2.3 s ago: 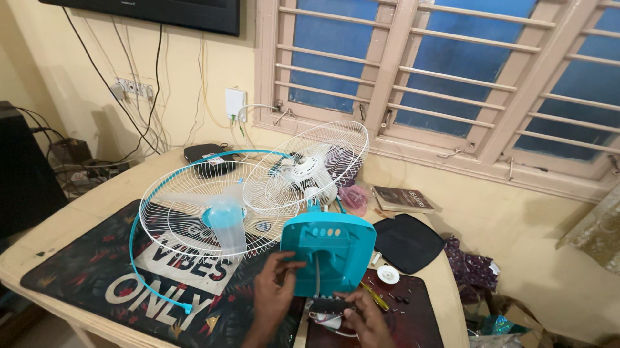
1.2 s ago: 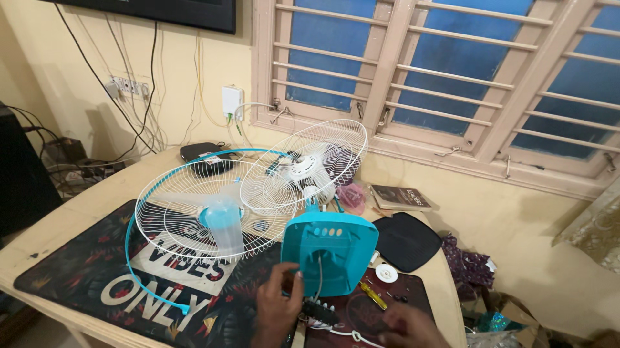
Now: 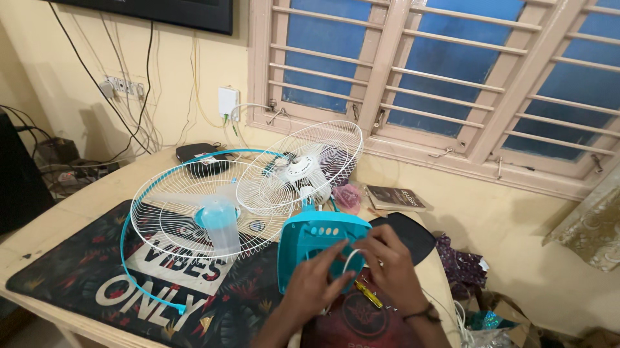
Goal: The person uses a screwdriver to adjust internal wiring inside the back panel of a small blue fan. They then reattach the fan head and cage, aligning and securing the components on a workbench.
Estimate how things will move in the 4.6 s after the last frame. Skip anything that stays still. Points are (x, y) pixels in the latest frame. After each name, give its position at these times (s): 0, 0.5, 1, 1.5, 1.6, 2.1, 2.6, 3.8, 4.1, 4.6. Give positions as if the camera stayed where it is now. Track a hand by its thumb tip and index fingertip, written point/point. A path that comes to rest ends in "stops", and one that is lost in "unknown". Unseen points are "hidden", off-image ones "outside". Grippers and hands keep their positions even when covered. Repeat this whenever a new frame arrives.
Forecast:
white power cord with plug: (353, 259) (353, 253) (372, 253) (367, 267) (362, 272) (343, 294) (341, 296) (331, 293) (319, 294) (288, 291)
left hand: (350, 277)/(343, 244) (301, 239)/(310, 231) (289, 242)/(292, 230) (290, 258)/(291, 245) (285, 269)/(292, 243) (330, 314)/(314, 281) (318, 306)/(310, 268) (312, 301)/(317, 282) (304, 302)/(313, 281) (261, 315)/(278, 277)
right hand: (363, 250)/(355, 243) (381, 271)/(395, 265) (421, 273)/(435, 306) (363, 265)/(366, 279) (355, 275)/(355, 280) (330, 288)/(328, 288) (365, 275)/(364, 275) (337, 257)/(342, 251) (335, 257)/(341, 253) (321, 255)/(332, 255)

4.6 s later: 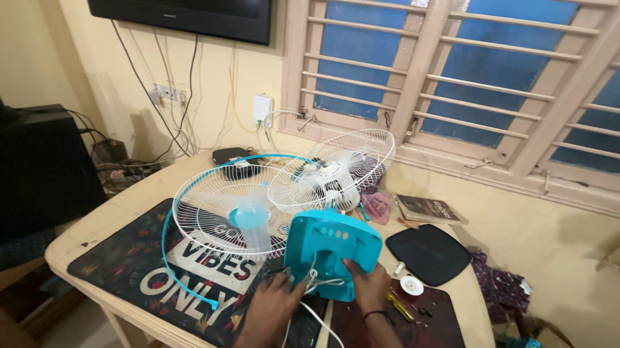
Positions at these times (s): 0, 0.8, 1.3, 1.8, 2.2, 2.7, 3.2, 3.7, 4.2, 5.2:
white power cord with plug: (312, 295) (283, 301) (285, 304) (292, 299) (285, 297) (282, 298) stops
left hand: (285, 316)/(303, 280) (268, 295)/(276, 287) (265, 294)/(275, 274) (279, 318)/(278, 310) (289, 271)/(291, 269) (273, 268)/(278, 248) (272, 236)/(271, 204) (283, 255)/(285, 217) (283, 255)/(276, 237) (276, 262)/(277, 257)

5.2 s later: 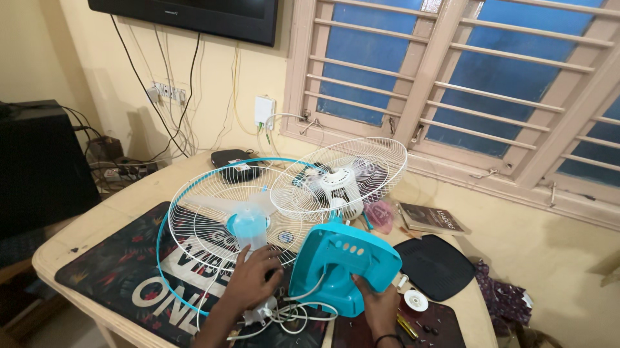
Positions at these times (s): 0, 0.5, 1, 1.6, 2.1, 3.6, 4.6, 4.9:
teal table fan with white motor and rear cage: (340, 230) (339, 230) (338, 230) (334, 229) (332, 225) (318, 243) (328, 240) (323, 242)
left hand: (279, 275)/(281, 269) (276, 262)/(281, 236) (301, 243)/(295, 223) (303, 240)/(308, 245) (300, 240)/(303, 244) (261, 233)/(265, 247) (262, 235)/(260, 248) (247, 228)/(250, 238)
right hand: (354, 276)/(362, 276) (354, 276)/(362, 280) (352, 276)/(363, 277) (388, 276)/(390, 254) (365, 209)/(366, 181) (359, 234)/(354, 217) (410, 234)/(417, 222) (401, 232)/(409, 220)

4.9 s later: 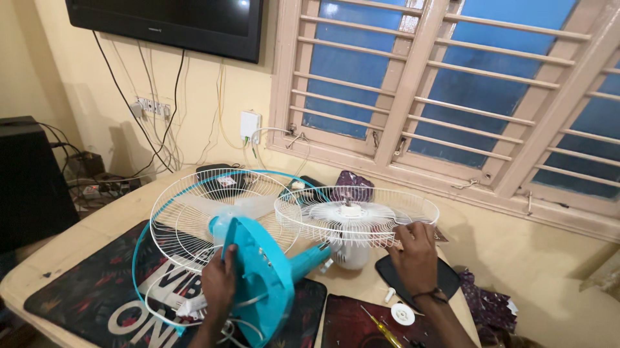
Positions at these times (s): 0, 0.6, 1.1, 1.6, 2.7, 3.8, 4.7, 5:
teal table fan with white motor and rear cage: (310, 258) (309, 269) (310, 263) (308, 262) (312, 273) (308, 258) stops
left hand: (232, 245)/(234, 255) (234, 233)/(229, 245) (236, 218)/(234, 232) (237, 221)/(236, 237) (261, 246)/(238, 223) (281, 252)/(278, 239) (297, 259)/(306, 241) (292, 265)/(302, 245)
right hand: (387, 246)/(395, 233) (377, 250)/(384, 220) (372, 246)/(383, 210) (362, 241)/(373, 207) (395, 246)/(373, 220) (379, 252)/(377, 223) (350, 290)/(351, 281) (331, 290)/(335, 273)

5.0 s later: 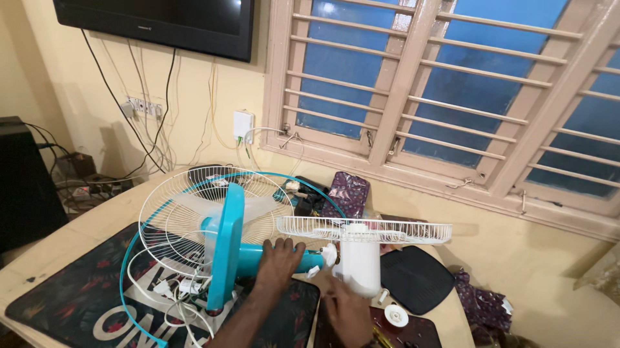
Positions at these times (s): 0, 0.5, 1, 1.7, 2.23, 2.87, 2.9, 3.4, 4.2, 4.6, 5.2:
small white wing knob: (313, 272) (314, 271) (320, 270) (323, 265) (313, 257) (304, 261) (303, 260) (311, 262) (308, 265) (307, 271) (308, 274)
right hand: (325, 295)/(329, 277) (325, 292)/(317, 265) (321, 292)/(317, 265) (313, 285)/(317, 263) (321, 262)/(329, 265) (312, 275)/(316, 272) (313, 276)/(316, 272) (319, 278)/(324, 275) (305, 275)/(315, 277) (313, 275)/(323, 272) (314, 272)/(311, 282)

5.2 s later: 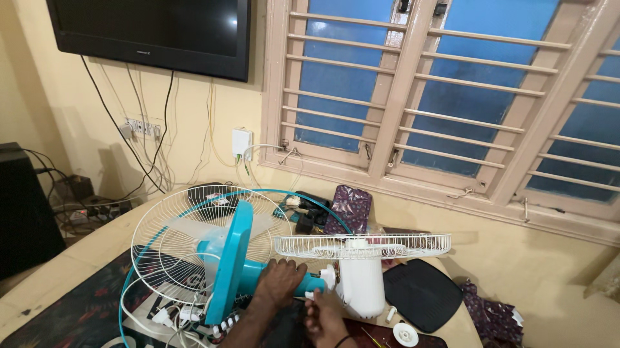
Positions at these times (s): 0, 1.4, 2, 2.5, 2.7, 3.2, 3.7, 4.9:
right hand: (317, 290)/(314, 301) (325, 299)/(325, 296) (311, 294)/(315, 303) (320, 306)/(319, 293) (316, 303)/(325, 291) (320, 293)/(306, 313) (311, 297)/(309, 309) (328, 303)/(325, 305)

